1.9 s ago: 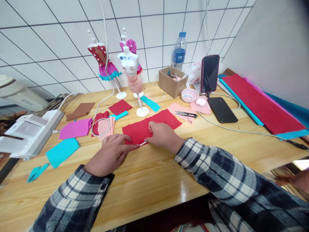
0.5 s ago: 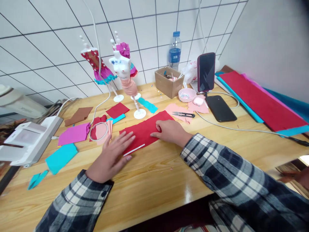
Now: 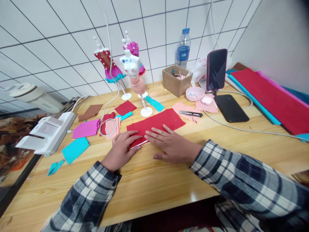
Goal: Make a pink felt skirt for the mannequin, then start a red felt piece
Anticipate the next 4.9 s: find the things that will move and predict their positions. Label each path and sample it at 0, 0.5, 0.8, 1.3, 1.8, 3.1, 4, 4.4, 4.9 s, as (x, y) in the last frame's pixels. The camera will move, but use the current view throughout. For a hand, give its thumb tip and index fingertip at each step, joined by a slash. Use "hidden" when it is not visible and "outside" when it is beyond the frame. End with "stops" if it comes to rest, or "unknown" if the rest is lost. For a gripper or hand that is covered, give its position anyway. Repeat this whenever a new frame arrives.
thin white tape roll: (108, 127) (108, 127) (108, 127) (108, 126) (107, 126) (145, 135) (139, 136) (141, 136) (135, 135)
left hand: (140, 146)/(142, 137) (139, 141)/(140, 130) (139, 142)/(139, 132) (113, 135)/(112, 132) (108, 132)/(106, 132) (148, 151)/(152, 147) (146, 148)/(148, 142) (142, 148)/(145, 144) (134, 142)/(137, 144)
right hand: (152, 159)/(145, 138) (155, 156)/(147, 143) (155, 154)/(147, 139) (155, 150)/(147, 136) (152, 150)/(147, 139) (152, 145)/(151, 133) (155, 139)/(154, 127) (160, 132)/(159, 133) (161, 132)/(161, 136)

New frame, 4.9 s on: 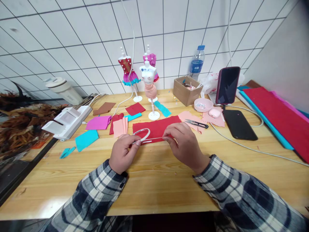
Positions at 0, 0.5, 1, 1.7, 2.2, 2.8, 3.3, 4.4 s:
thin white tape roll: (141, 135) (113, 122) (119, 129) stops
white tape strip: (154, 139) (165, 126) (162, 139) (159, 142) stops
left hand: (140, 141)/(142, 144) (112, 126)/(117, 127) (150, 137)/(152, 138) (150, 143)/(152, 142) unknown
right hand: (166, 136)/(165, 139) (174, 128)/(173, 130) (168, 132)/(173, 137) (166, 137)/(168, 141) (165, 137)/(167, 142) (166, 137)/(170, 142) stops

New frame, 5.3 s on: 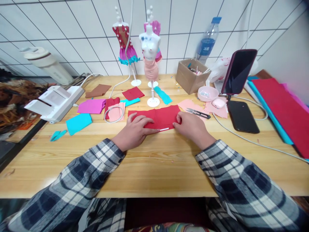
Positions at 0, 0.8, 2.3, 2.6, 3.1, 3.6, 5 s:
thin white tape roll: (114, 114) (114, 114) hidden (112, 111) (135, 114) (150, 121) (142, 121)
white tape strip: (161, 130) (159, 129) (149, 131) stops
right hand: (175, 124)/(178, 124) (177, 129)/(167, 127) (177, 124)/(176, 126) (181, 118)/(180, 120) (173, 120)/(169, 107) (160, 131)/(159, 125) (173, 123)/(173, 125)

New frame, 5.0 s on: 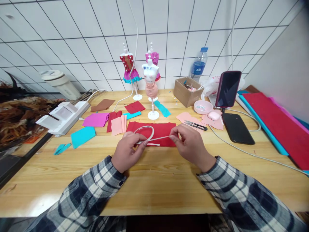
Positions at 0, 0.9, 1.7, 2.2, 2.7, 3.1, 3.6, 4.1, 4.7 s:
thin white tape roll: (144, 134) (117, 121) stops
white tape strip: (160, 138) (161, 145) (162, 144) (166, 144) (165, 145) (165, 145) (166, 145) stops
left hand: (146, 142)/(147, 143) (145, 144)/(152, 136) (155, 145)/(157, 143) (159, 140)/(162, 140) (159, 142)/(161, 140) (160, 141)/(161, 139) (163, 144)/(161, 140) stops
right hand: (172, 136)/(173, 138) (171, 145)/(173, 146) (165, 143)/(164, 143) (171, 141)/(172, 139) (169, 142)/(171, 142) (170, 142)/(171, 141) (171, 142)/(171, 142) (171, 142)/(172, 138) (176, 143)/(177, 139)

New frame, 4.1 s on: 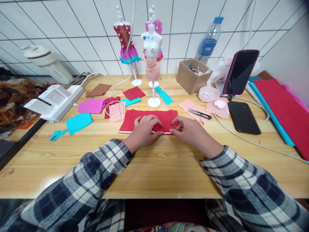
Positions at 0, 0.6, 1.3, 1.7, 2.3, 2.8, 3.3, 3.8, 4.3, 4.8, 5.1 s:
long red felt piece: (150, 120) (150, 120) (150, 120) (150, 120) (155, 120) (159, 119) (161, 122) (175, 119) (170, 129) (160, 121) (166, 119)
white tape strip: (166, 133) (168, 134) (167, 132) (170, 132) (174, 131) hidden hidden hidden hidden hidden hidden
left hand: (162, 132)/(161, 127) (163, 132)/(161, 127) (162, 131)/(160, 127) (161, 131)/(160, 126) (134, 117)/(132, 114) (149, 128)/(147, 117) (132, 113)/(137, 137) (172, 145)/(178, 131) (165, 145)/(176, 138) (164, 138)/(160, 142) (158, 135)/(159, 139)
right hand: (172, 131)/(172, 126) (176, 131)/(178, 128) (175, 131)/(179, 127) (182, 127)/(186, 122) (180, 124)/(176, 119) (164, 140)/(158, 131) (178, 120)/(171, 117) (196, 114)/(207, 105) (194, 113)/(193, 111) (178, 127)/(169, 117) (170, 130)/(164, 129)

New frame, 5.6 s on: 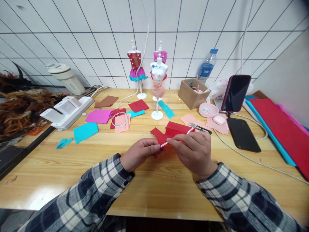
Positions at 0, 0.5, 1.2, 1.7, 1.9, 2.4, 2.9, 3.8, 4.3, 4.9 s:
right hand: (175, 142)/(168, 141) (170, 147)/(166, 139) (168, 148)/(166, 145) (169, 147)/(166, 146) (167, 148)/(165, 147) (168, 148)/(165, 146) (168, 147)/(165, 146) (170, 148)/(169, 149) (171, 147)/(167, 145) (169, 149)/(168, 149)

